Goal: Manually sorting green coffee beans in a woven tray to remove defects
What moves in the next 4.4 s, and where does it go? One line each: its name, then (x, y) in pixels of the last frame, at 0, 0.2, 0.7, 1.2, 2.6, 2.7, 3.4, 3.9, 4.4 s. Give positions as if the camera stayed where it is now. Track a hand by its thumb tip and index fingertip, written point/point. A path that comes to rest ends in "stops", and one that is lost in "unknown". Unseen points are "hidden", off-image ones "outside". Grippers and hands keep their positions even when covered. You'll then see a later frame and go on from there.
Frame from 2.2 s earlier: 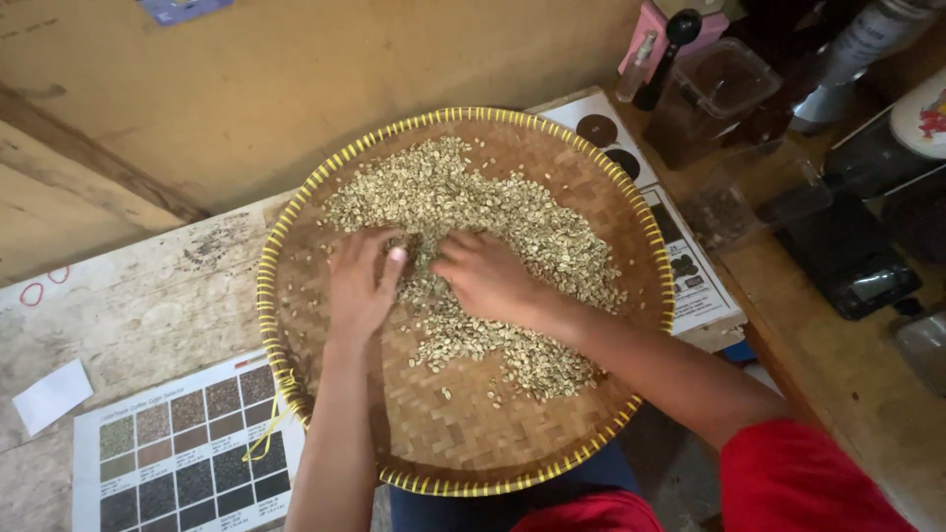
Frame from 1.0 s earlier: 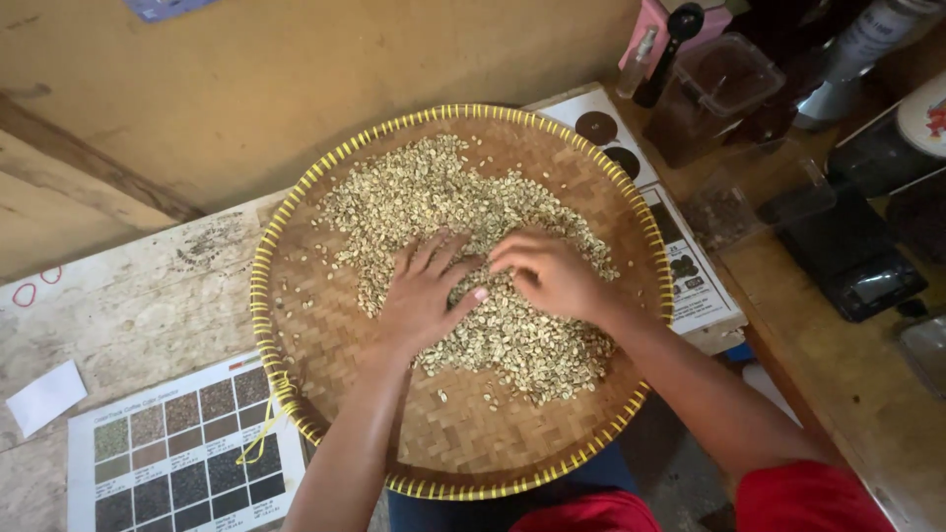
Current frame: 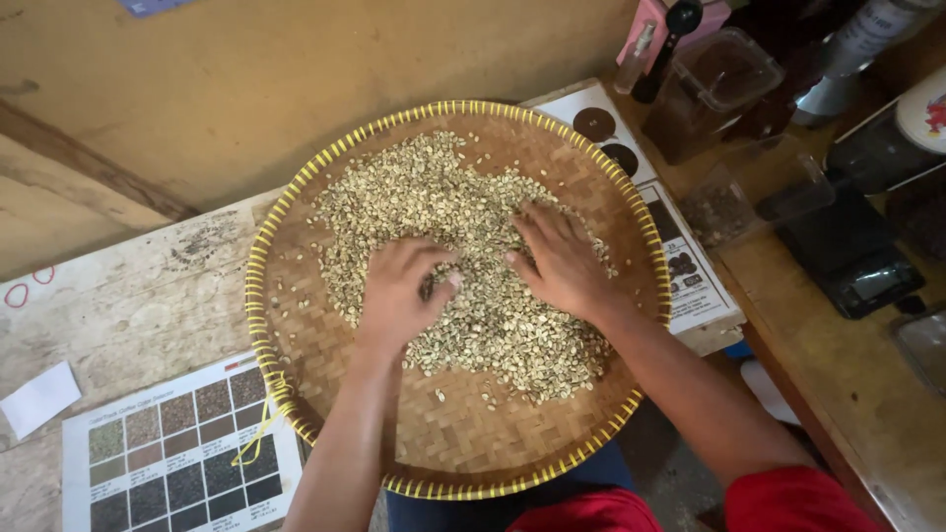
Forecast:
left hand: (455, 284)/(457, 255) (408, 246)/(389, 221) (459, 279)/(470, 262) (393, 248)/(390, 217) (424, 254)/(423, 231) stops
right hand: (508, 256)/(512, 223) (506, 270)/(491, 250) (502, 262)/(494, 249) (458, 248)/(450, 225) (455, 309)/(453, 304) (459, 302)/(461, 299) (444, 317)/(451, 316) (491, 273)/(485, 293) (479, 304)/(474, 300)

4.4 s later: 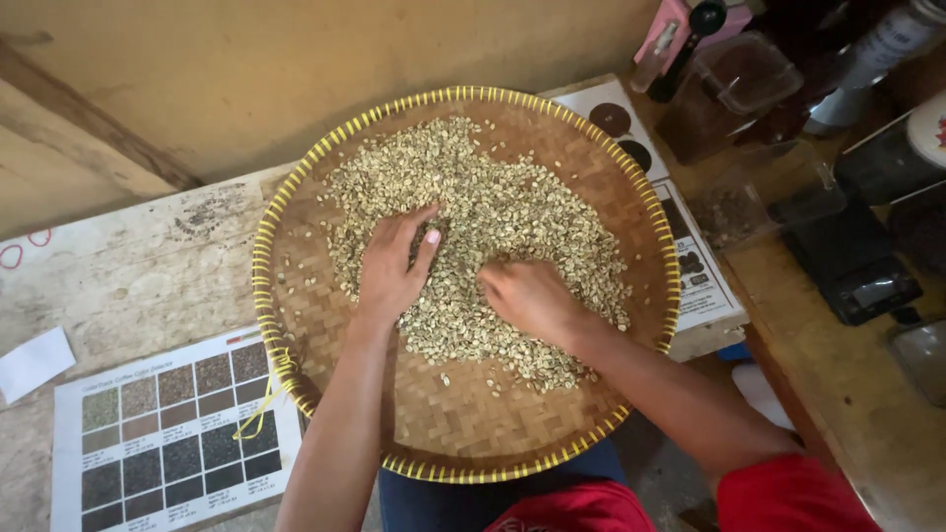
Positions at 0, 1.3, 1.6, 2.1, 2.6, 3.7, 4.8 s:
left hand: (435, 235)/(437, 211) (441, 288)/(442, 265) (423, 269)/(430, 249) (436, 286)/(438, 264) (452, 296)/(442, 264) (418, 270)/(422, 249) (418, 268)/(425, 248)
right hand: (490, 290)/(486, 286) (475, 296)/(467, 295) (491, 265)/(483, 261) (471, 283)/(458, 285) (468, 285)/(455, 281) (454, 266)/(441, 267) (445, 270)/(442, 270)

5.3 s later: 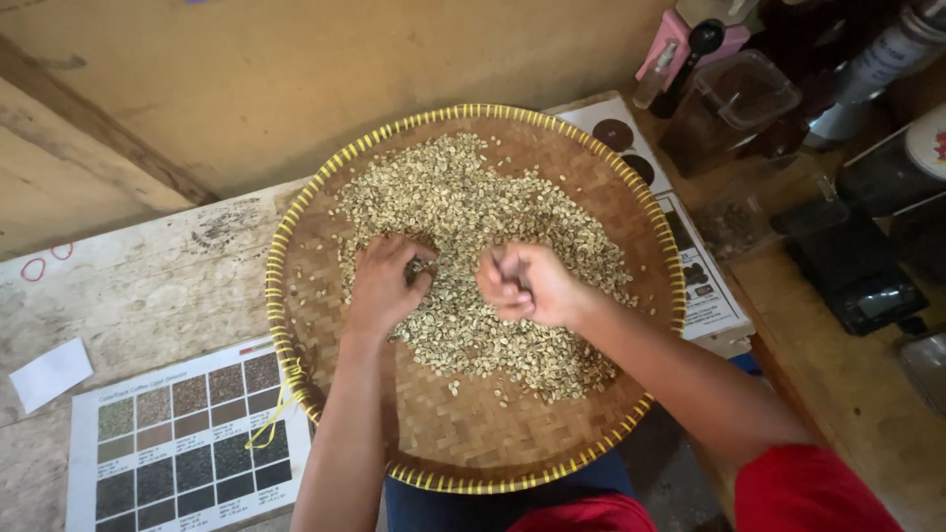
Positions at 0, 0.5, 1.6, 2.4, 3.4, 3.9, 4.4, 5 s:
left hand: (425, 279)/(433, 262) (428, 278)/(435, 263) (422, 271)/(428, 255) (378, 235)/(383, 228) (376, 233)/(382, 228) (382, 237)/(385, 230) stops
right hand: (500, 266)/(497, 271) (623, 322)/(622, 316) (533, 423)/(498, 387) (420, 439)/(380, 403) (519, 206)/(522, 174) (488, 244)/(468, 233) (489, 214)/(474, 189) (423, 216)/(427, 180)

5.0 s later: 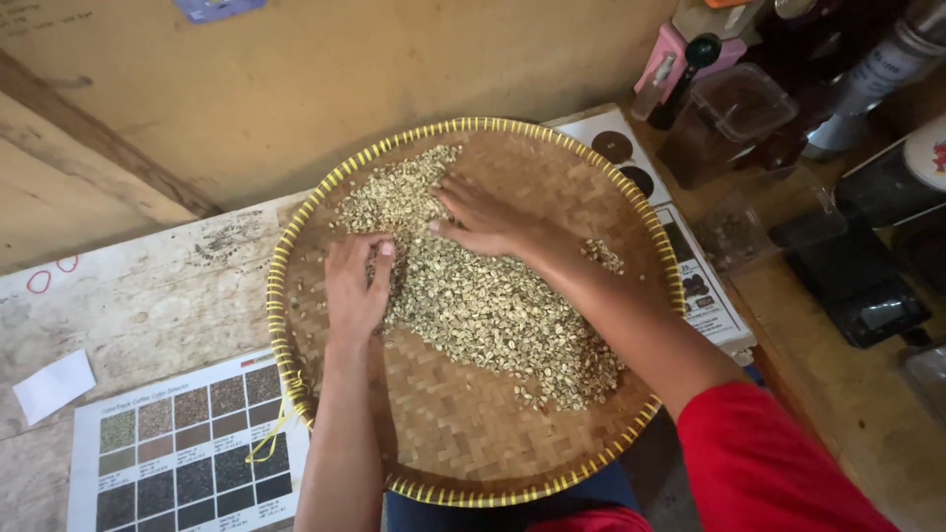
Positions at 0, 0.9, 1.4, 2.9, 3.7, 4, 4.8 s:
left hand: (391, 245)/(393, 239) (394, 246)/(394, 238) (399, 248)/(372, 230) (411, 249)/(422, 234) stops
right hand: (426, 227)/(429, 191) (480, 398)/(456, 376) (552, 311)/(560, 316) (495, 363)/(493, 356) (507, 344)/(502, 347) (518, 332)/(508, 335) (497, 354)/(493, 361)

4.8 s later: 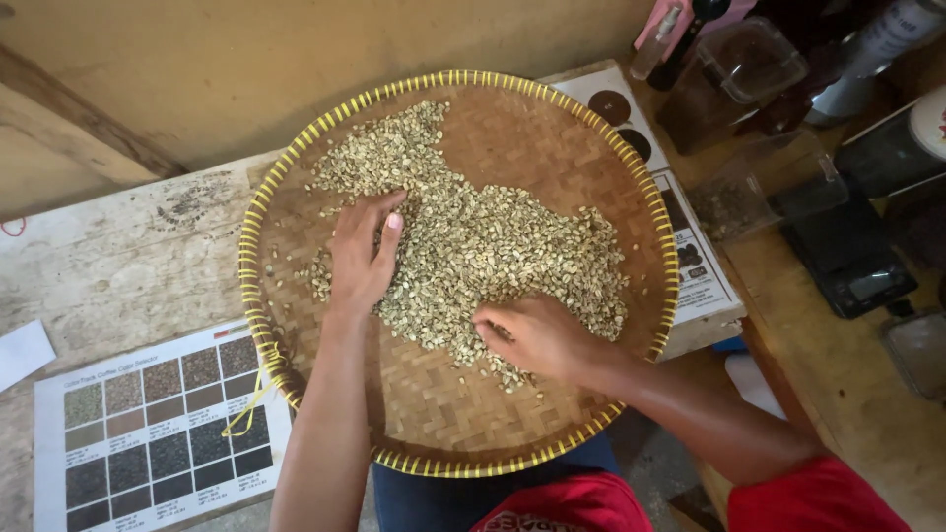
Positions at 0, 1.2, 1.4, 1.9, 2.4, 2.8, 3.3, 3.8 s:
right hand: (486, 326)/(482, 334) (477, 328)/(457, 327) (474, 333)/(458, 335) (474, 325)/(458, 318) (460, 326)/(457, 343) (471, 330)/(453, 323) (433, 351)/(429, 346) (415, 353)/(430, 352)

